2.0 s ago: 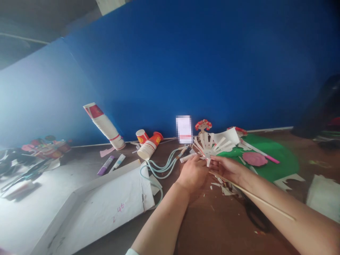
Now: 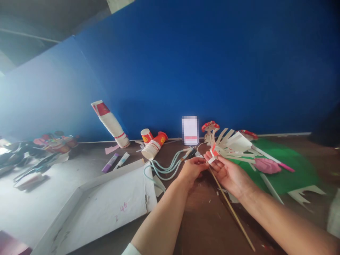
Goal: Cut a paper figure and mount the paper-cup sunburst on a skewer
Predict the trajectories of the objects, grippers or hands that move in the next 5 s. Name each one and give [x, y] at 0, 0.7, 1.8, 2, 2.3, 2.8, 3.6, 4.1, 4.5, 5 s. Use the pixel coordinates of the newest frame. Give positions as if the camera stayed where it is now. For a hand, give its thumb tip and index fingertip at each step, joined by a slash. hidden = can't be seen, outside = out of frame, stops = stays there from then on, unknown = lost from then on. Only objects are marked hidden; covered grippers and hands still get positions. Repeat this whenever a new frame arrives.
long wooden skewer: [231, 208] [226, 205] [232, 202] [229, 204] [223, 208] [234, 202] [231, 204] [236, 202] stops
left hand: [212, 164]/[209, 162] [209, 161]/[206, 162] [211, 159]/[205, 164] [211, 160]/[205, 164] [212, 159]/[208, 162] [210, 159]/[203, 165] [212, 159]/[205, 163] [210, 161]/[203, 164] [208, 160]/[207, 161] [205, 161]/[208, 160]
right hand: [215, 157]/[215, 152] [216, 156]/[212, 151] [214, 159]/[211, 155] [214, 158]/[212, 154] [214, 159]/[216, 154] [213, 159]/[211, 156] [213, 159]/[210, 156] [211, 160]/[208, 159] [211, 159]/[209, 158] [211, 158]/[212, 155]

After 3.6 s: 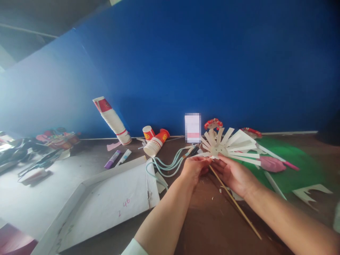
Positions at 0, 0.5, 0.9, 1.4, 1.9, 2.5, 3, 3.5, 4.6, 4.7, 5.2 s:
left hand: [215, 156]/[208, 161] [213, 158]/[206, 161] [211, 157]/[210, 159] [208, 158]/[211, 158] [210, 158]/[210, 159] [213, 157]/[209, 158] stops

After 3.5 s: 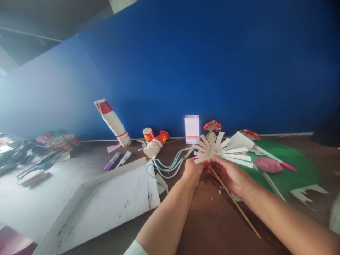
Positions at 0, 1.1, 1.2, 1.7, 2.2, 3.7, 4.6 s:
white paper-cup sunburst: [214, 152] [213, 152] [213, 152] [213, 152] [214, 153] [213, 153] [212, 159]
left hand: [211, 159]/[209, 160] [214, 158]/[209, 160] [214, 158]/[210, 160] [212, 158]/[209, 163] [214, 160]/[211, 159] [211, 159]/[208, 157] [199, 151]/[201, 159]

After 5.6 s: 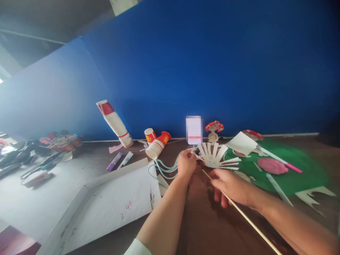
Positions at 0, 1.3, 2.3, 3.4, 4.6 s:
long wooden skewer: [242, 212] [221, 205] [221, 204] hidden [223, 203]
right hand: [212, 182]/[207, 182] [205, 173]/[201, 174] [204, 173]/[201, 175] unknown

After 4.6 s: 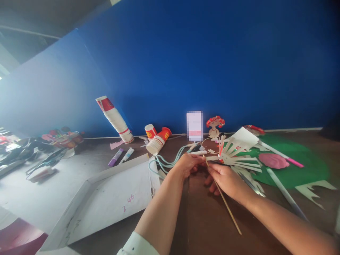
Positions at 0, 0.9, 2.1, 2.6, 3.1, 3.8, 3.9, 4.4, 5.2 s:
white paper-cup sunburst: [227, 157] [226, 158] [226, 151] [225, 149] [226, 148] [229, 146] stops
long wooden skewer: [223, 196] [224, 196] [223, 193] [224, 192] [224, 182] [225, 180] [224, 180] [224, 179] [231, 187]
left hand: [209, 157]/[205, 162] [205, 159]/[203, 159] [205, 156]/[204, 157] [205, 156]/[205, 155] [206, 157]/[207, 157] stops
right hand: [206, 168]/[199, 165] [205, 170]/[203, 164] [220, 157]/[219, 153] [219, 156]/[219, 153] [220, 155]/[220, 152] [224, 153]/[223, 147] [224, 153]/[222, 147] [224, 153]/[224, 148] [225, 152]/[222, 146]

